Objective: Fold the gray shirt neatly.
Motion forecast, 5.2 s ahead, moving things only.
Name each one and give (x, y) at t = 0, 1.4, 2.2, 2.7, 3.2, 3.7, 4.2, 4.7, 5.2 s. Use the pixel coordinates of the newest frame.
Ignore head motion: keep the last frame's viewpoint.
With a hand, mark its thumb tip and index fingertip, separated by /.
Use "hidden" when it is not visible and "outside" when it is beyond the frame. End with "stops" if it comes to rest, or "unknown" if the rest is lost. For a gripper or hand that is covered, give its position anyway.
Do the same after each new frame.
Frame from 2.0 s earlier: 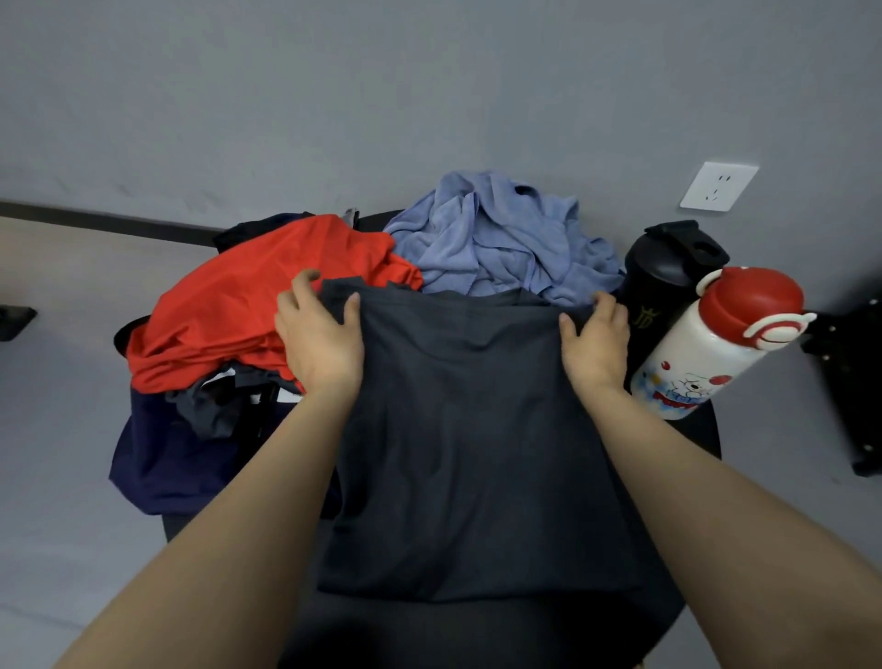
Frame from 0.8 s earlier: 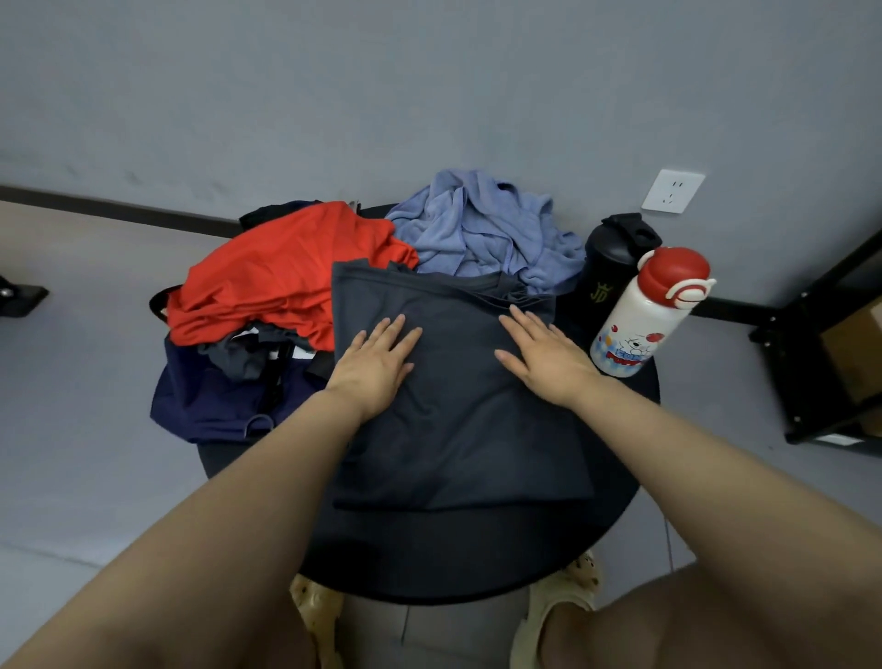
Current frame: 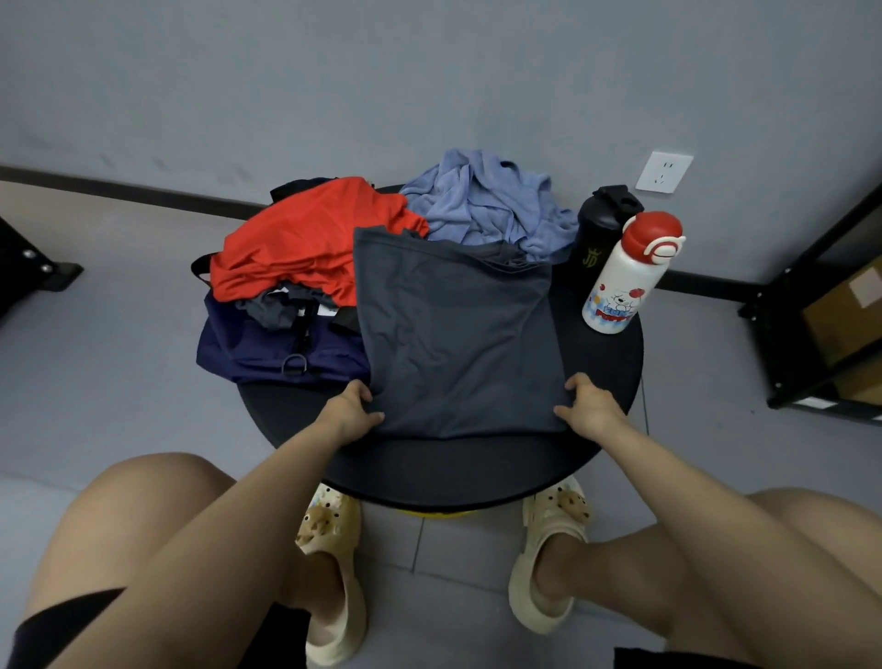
dark gray shirt: (462, 342) (472, 371) (472, 379) (468, 389) (470, 389) (473, 427) (476, 421) (471, 396) (469, 382)
left hand: (380, 414)/(366, 402) (390, 427)/(382, 425) (363, 455)/(372, 431) (372, 468)/(363, 436) (380, 475)/(398, 450) (377, 519)/(385, 508) (366, 415)/(370, 421) (360, 347)/(360, 353) (382, 330)/(371, 326)
right hand: (556, 407)/(568, 391) (416, 468)/(423, 415) (486, 467)/(481, 418) (545, 473)/(551, 417) (576, 459)/(552, 429) (594, 492)/(570, 486) (591, 428)/(588, 411) (575, 357)/(573, 357) (557, 328)/(562, 327)

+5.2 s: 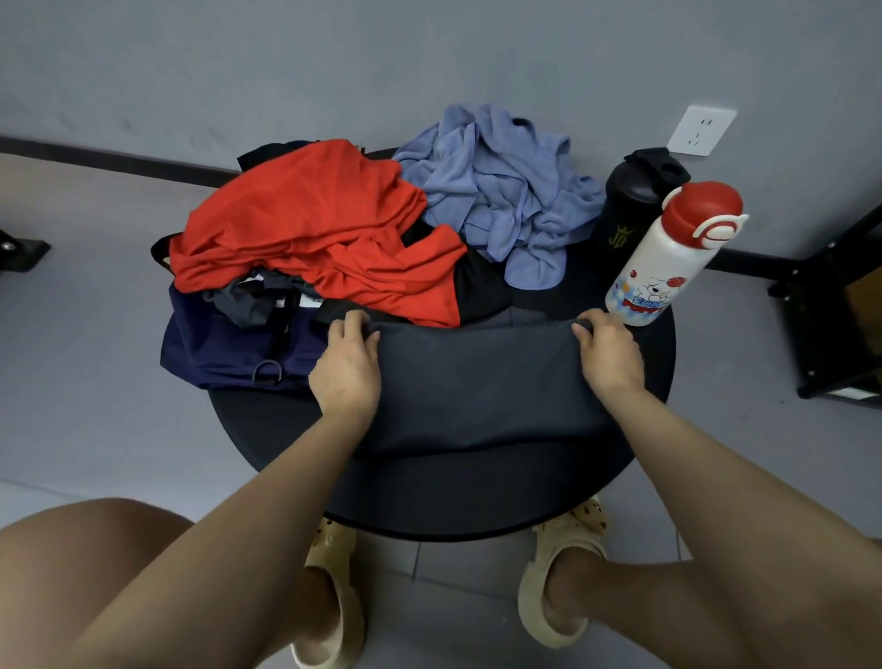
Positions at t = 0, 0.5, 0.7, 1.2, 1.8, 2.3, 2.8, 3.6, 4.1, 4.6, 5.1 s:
dark gray shirt: (475, 386) (480, 405) (494, 435) (509, 454) (486, 444) (479, 432) (487, 431) (501, 433) (492, 429) (491, 432) (530, 425)
left hand: (372, 329)/(360, 322) (441, 415)/(434, 372) (453, 456)/(448, 399) (401, 405)/(390, 398) (352, 385)/(354, 386) (349, 397)/(337, 398) (443, 430)/(430, 380) (502, 449)/(488, 396) (398, 432)/(355, 402) (397, 437)/(386, 444) (496, 473)/(478, 407)
right hand: (578, 322)/(583, 320) (503, 406)/(504, 369) (528, 445)/(518, 394) (610, 417)/(621, 395) (607, 358)/(600, 355) (581, 359)/(598, 344) (504, 417)/(498, 371) (582, 411)/(614, 380) (490, 443)/(492, 400) (470, 446)/(477, 407) (455, 404)/(470, 382)

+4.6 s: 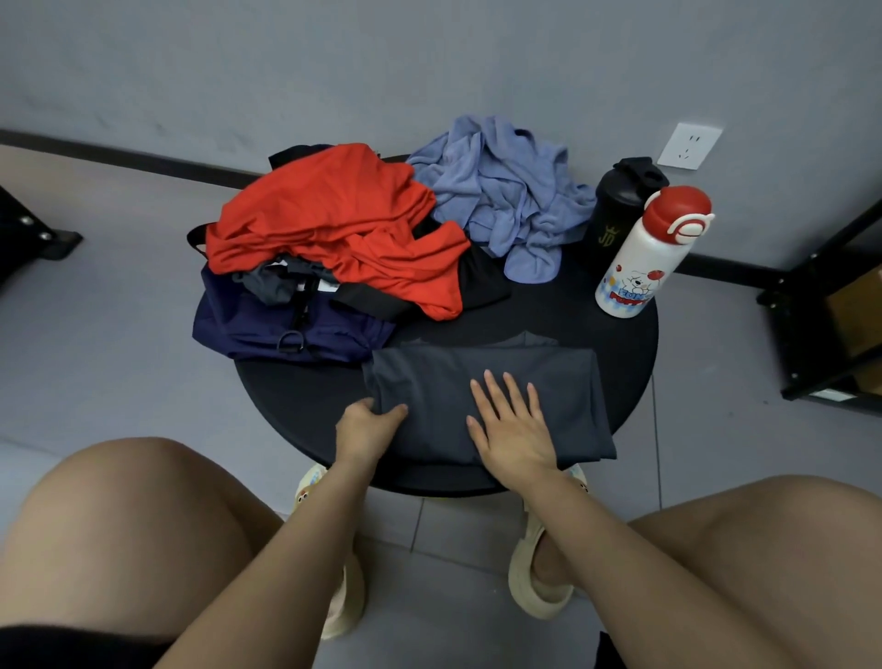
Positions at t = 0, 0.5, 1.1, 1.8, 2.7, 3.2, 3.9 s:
dark gray shirt: (487, 403) (522, 395) (512, 396) (486, 382) (503, 380) (518, 373) (536, 315)
left hand: (403, 404)/(393, 411) (490, 436)/(476, 379) (457, 433)/(440, 380) (505, 462)/(502, 417) (488, 388)/(479, 349) (499, 401)/(500, 360) (517, 341)/(515, 306)
right hand: (468, 412)/(475, 383) (455, 373)/(469, 359) (473, 358)/(482, 346) (510, 360)/(524, 332) (500, 384)/(499, 348) (517, 393)/(526, 358) (537, 332)/(541, 303)

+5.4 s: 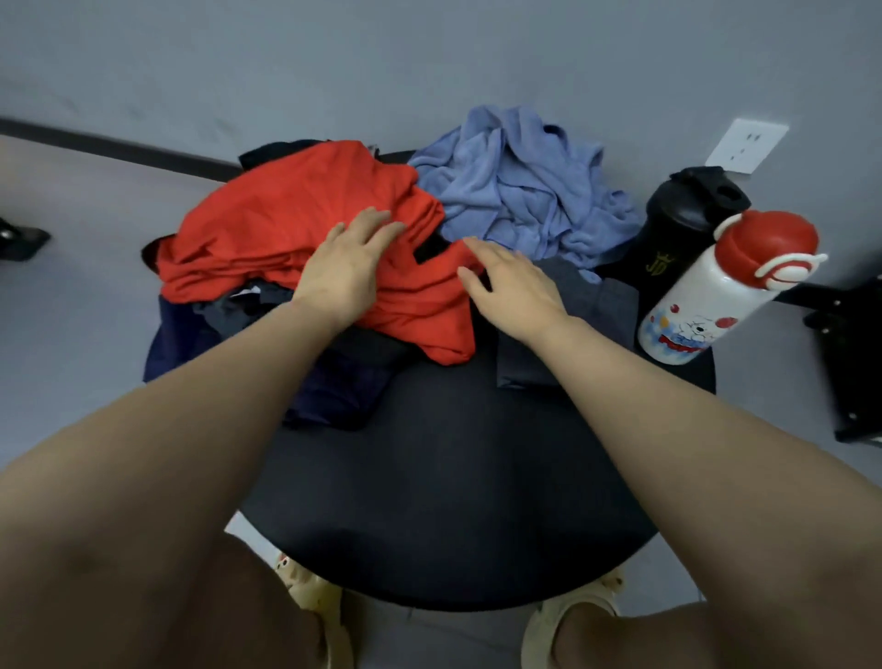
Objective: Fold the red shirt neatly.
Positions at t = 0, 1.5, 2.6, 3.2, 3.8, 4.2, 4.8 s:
red T-shirt: (310, 237) (320, 40) hidden hidden outside (276, 17) hidden
left hand: (366, 261)/(394, 215) outside unknown

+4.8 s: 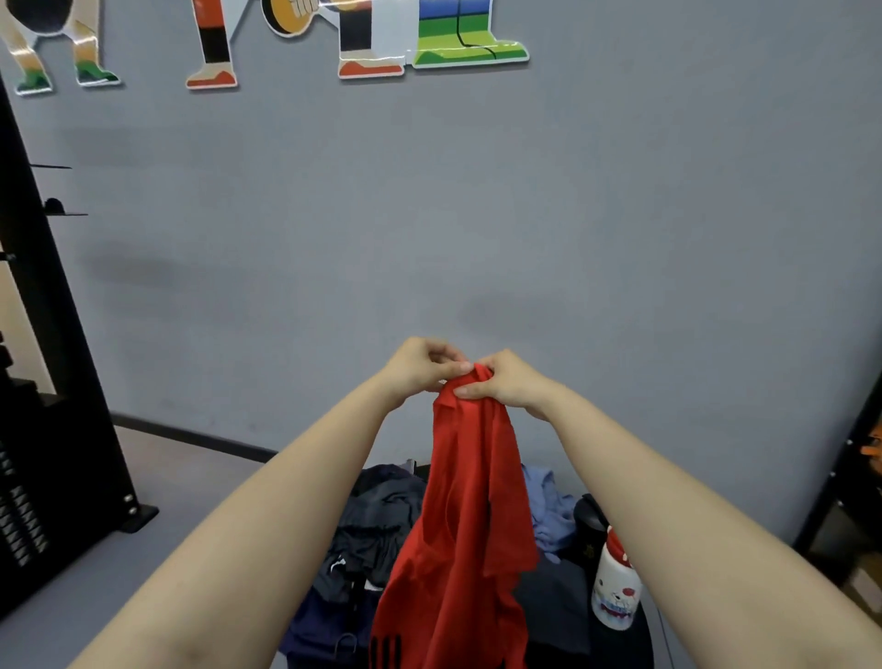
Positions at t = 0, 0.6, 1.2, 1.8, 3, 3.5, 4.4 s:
red T-shirt: (466, 538) (471, 497) (467, 524) (496, 501) (510, 507) (533, 538) (494, 563)
left hand: (470, 367)/(465, 366) (410, 463)/(417, 461) (412, 457)/(424, 445) (409, 320)/(404, 324) (394, 218)/(392, 221) (377, 246)/(380, 244) (385, 327)/(391, 336)
right hand: (455, 395)/(465, 393) (506, 327)/(508, 322) (559, 330)/(562, 329) (605, 317)/(584, 308) (713, 214)/(706, 208) (708, 248)/(708, 244) (625, 349)/(621, 349)

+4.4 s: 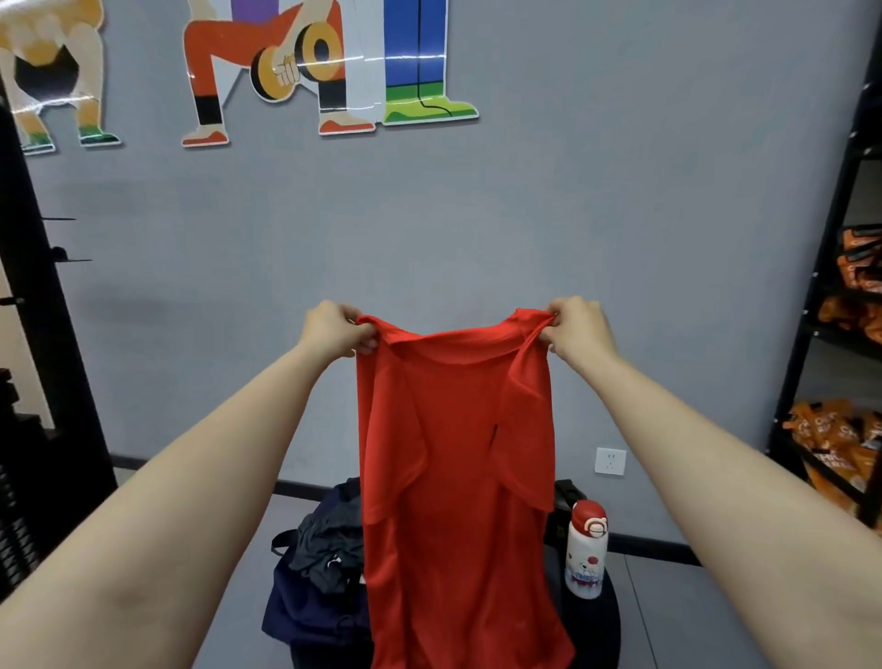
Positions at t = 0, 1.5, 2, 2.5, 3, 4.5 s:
red T-shirt: (459, 503) (468, 548) (458, 564) (456, 545) (456, 556) (462, 593)
left hand: (366, 330)/(371, 335) (386, 354)/(379, 361) (391, 420)/(387, 428) (400, 429)/(396, 434) (410, 443)/(406, 451) outside
right hand: (549, 336)/(546, 336) (538, 350)/(540, 349) (506, 410)/(509, 411) (490, 420)/(491, 420) (487, 443)/(490, 443) outside/(565, 660)

